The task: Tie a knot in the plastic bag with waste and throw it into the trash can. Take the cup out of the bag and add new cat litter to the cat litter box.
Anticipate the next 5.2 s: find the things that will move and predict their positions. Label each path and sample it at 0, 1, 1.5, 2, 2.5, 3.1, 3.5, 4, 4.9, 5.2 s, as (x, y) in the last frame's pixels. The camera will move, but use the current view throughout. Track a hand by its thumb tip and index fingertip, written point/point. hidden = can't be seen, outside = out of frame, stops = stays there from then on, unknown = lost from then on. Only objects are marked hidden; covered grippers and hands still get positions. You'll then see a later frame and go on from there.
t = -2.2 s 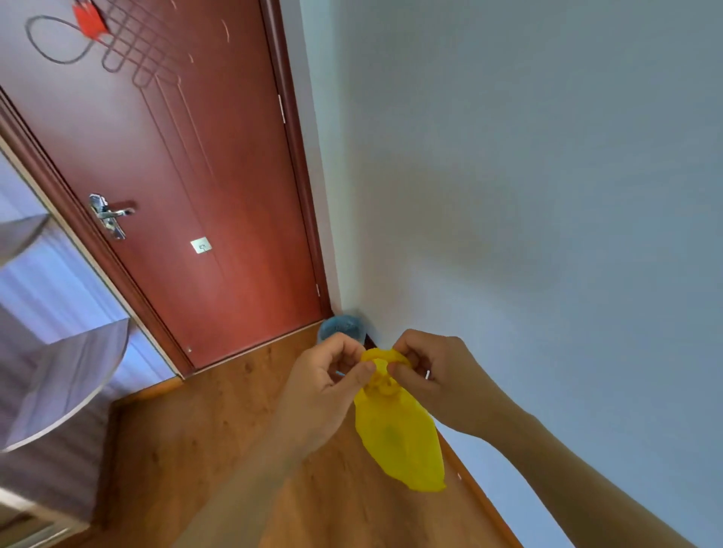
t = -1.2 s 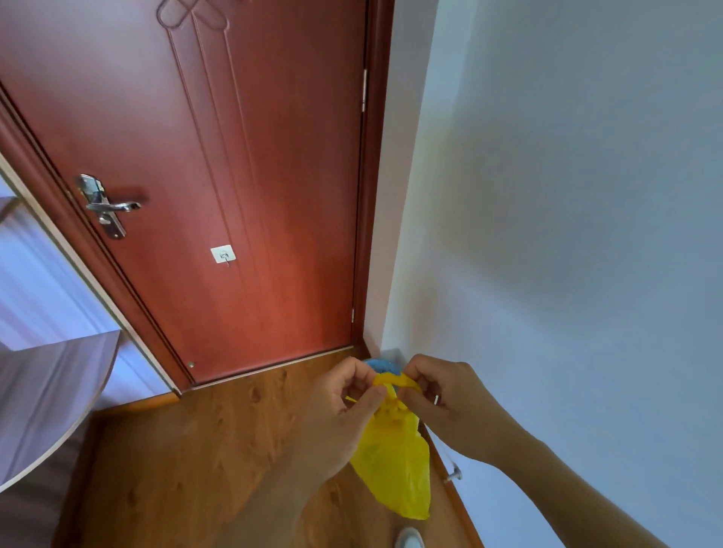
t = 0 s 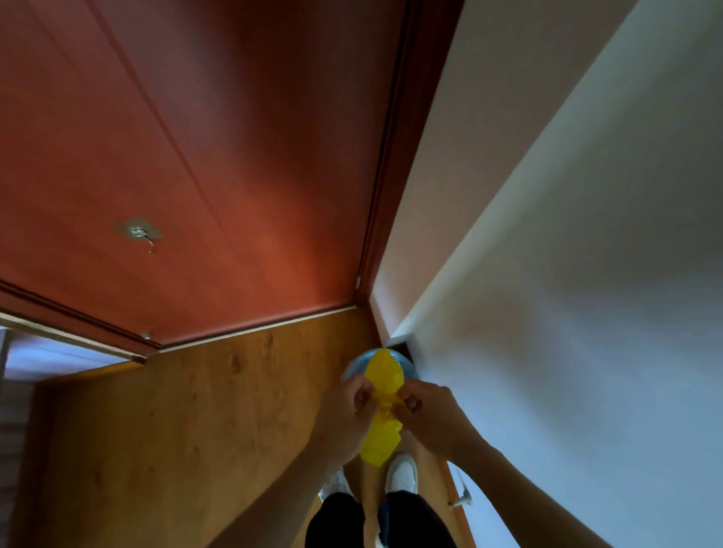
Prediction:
yellow plastic waste bag: (383, 412) (377, 390) (376, 394) (376, 394) (376, 394) (376, 394) hidden hidden hidden hidden
left hand: (375, 399)/(376, 402) (366, 377)/(367, 376) (354, 376)/(356, 375) (356, 354)/(356, 353) (342, 324)/(326, 309) (173, 512)/(124, 494) unknown
right hand: (395, 403)/(404, 410) (379, 376)/(379, 373) (379, 374)/(377, 370) (388, 356)/(385, 349) (390, 316)/(384, 296) (244, 392)/(225, 353) unknown

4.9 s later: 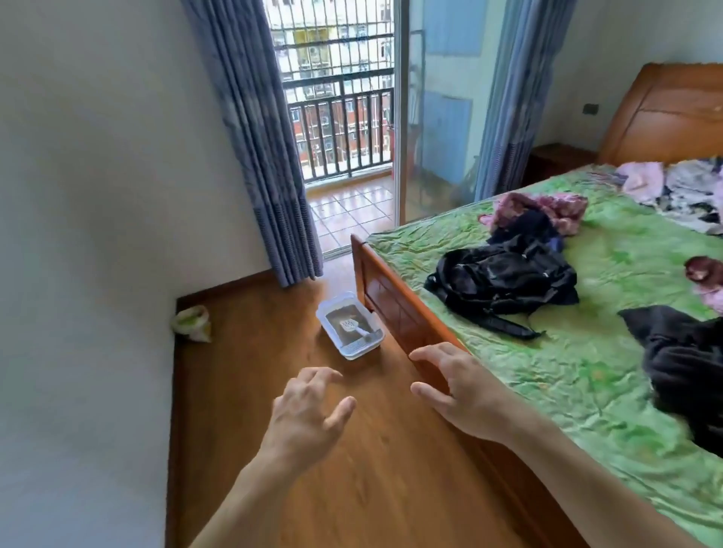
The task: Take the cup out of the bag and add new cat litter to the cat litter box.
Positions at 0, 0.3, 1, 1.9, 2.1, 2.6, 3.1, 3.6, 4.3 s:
green plastic cup: hidden (186, 322) (186, 322) (186, 322) (186, 322) (186, 322) (186, 322) (186, 322) (183, 307)
left hand: (354, 391)/(344, 372) (279, 347)/(270, 337) (206, 268)/(203, 266) (141, 219)/(138, 221) (133, 215)/(131, 219) (135, 218)/(130, 221) (156, 270)/(152, 273) (174, 314)/(166, 314) (170, 310)/(169, 308)
right hand: (410, 381)/(408, 348) (325, 317)/(324, 295) (242, 248)/(242, 239) (157, 203)/(156, 198) (152, 200)/(152, 197) (157, 209)/(158, 209) (171, 253)/(172, 253) (189, 301)/(192, 301) (196, 300)/(194, 298)

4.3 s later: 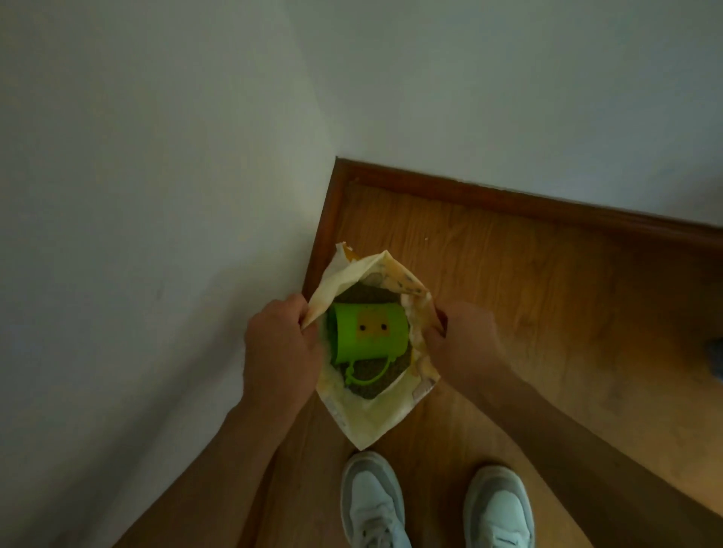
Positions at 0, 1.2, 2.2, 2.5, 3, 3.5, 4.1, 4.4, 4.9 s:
white and yellow cat litter bag: (371, 348) hidden hidden hidden hidden hidden outside outside outside
green plastic cup: (369, 331) hidden hidden hidden hidden hidden outside outside outside

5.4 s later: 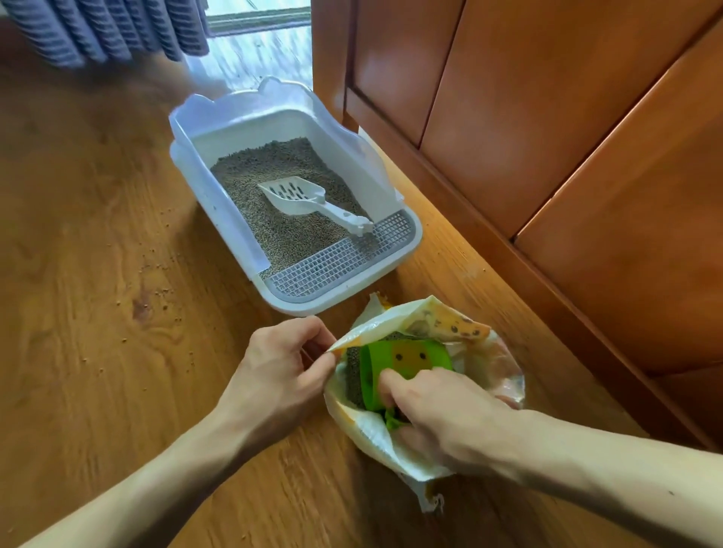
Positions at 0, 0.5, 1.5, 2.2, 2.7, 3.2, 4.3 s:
white and yellow cat litter bag: (412, 398) (416, 389) (416, 386) (428, 381) stops
green plastic cup: (401, 367) (421, 366) (417, 366) (461, 305) (458, 247) (453, 250) (439, 222)
white slotted litter scoop: (313, 202) (313, 202) (313, 202) (313, 202) (306, 199) (322, 202) (352, 242)
left hand: (336, 348)/(340, 359) (358, 337)/(356, 346) (363, 332)/(359, 344) (360, 284)/(358, 292) (382, 212)/(368, 200) (324, 222)/(327, 222) (327, 254)/(322, 261)
right hand: (395, 416)/(390, 390) (418, 358)/(430, 365) (424, 347)/(452, 364) (515, 303)/(517, 339) (508, 253)/(524, 285) (490, 248)/(513, 286) (492, 205)/(495, 263)

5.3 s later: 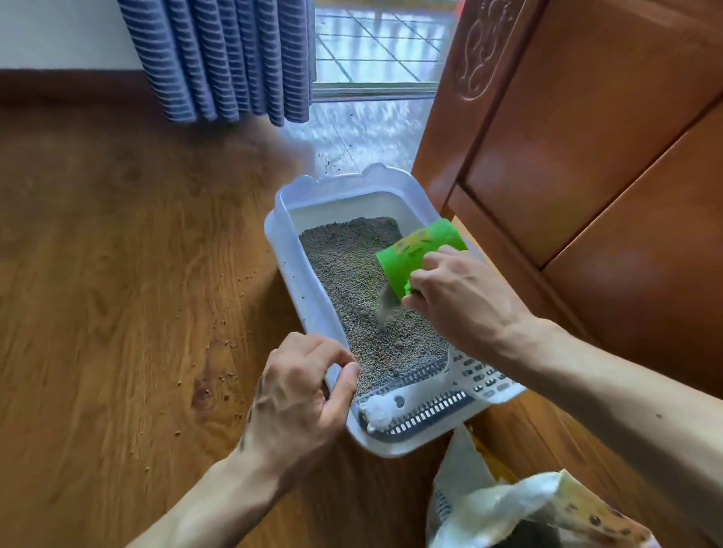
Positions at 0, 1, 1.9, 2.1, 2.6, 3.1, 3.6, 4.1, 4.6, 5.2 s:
white and yellow cat litter bag: (525, 511) (525, 511) outside outside outside outside outside (517, 522) (514, 516) (490, 541)
green plastic cup: (419, 255) (663, 433) outside outside outside (606, 535) (531, 361) (404, 284) (414, 251) (501, 301)
left hand: (353, 361)/(349, 372) (473, 481)/(441, 444) outside (488, 543)/outside (476, 537)/outside (425, 490)/(429, 522) (423, 501)/(416, 530) (423, 492)/(405, 491) (422, 483)/(407, 489) (424, 492)/(412, 505)
right hand: (404, 303)/(428, 302) outside/(699, 447) outside outside outside outside (624, 354)/(593, 405) (410, 280)/(424, 292) (409, 278)/(423, 279) (539, 291)/(550, 322)

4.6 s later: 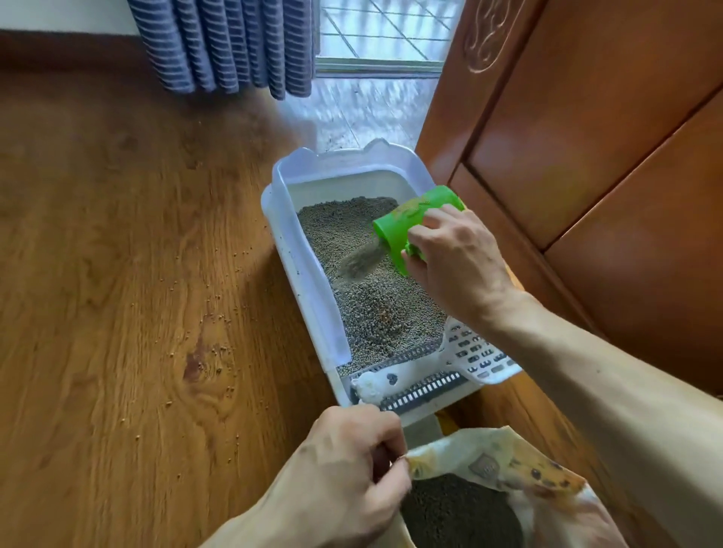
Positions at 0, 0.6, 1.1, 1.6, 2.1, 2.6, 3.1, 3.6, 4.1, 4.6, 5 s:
white and yellow cat litter bag: (503, 495) outside outside outside outside outside outside hidden hidden hidden hidden
green plastic cup: (413, 226) (502, 274) (621, 539) outside outside outside outside hidden hidden hidden hidden
left hand: (411, 457)/(396, 462) (413, 466)/(400, 478) (408, 472)/(402, 504) (426, 490)/(422, 517) (427, 496)/(396, 521) (453, 512)/outside (449, 498)/outside unknown
right hand: (408, 254)/(422, 255) (543, 264)/(551, 298) (682, 509)/outside outside/(565, 536) (592, 547)/outside outside outside unknown

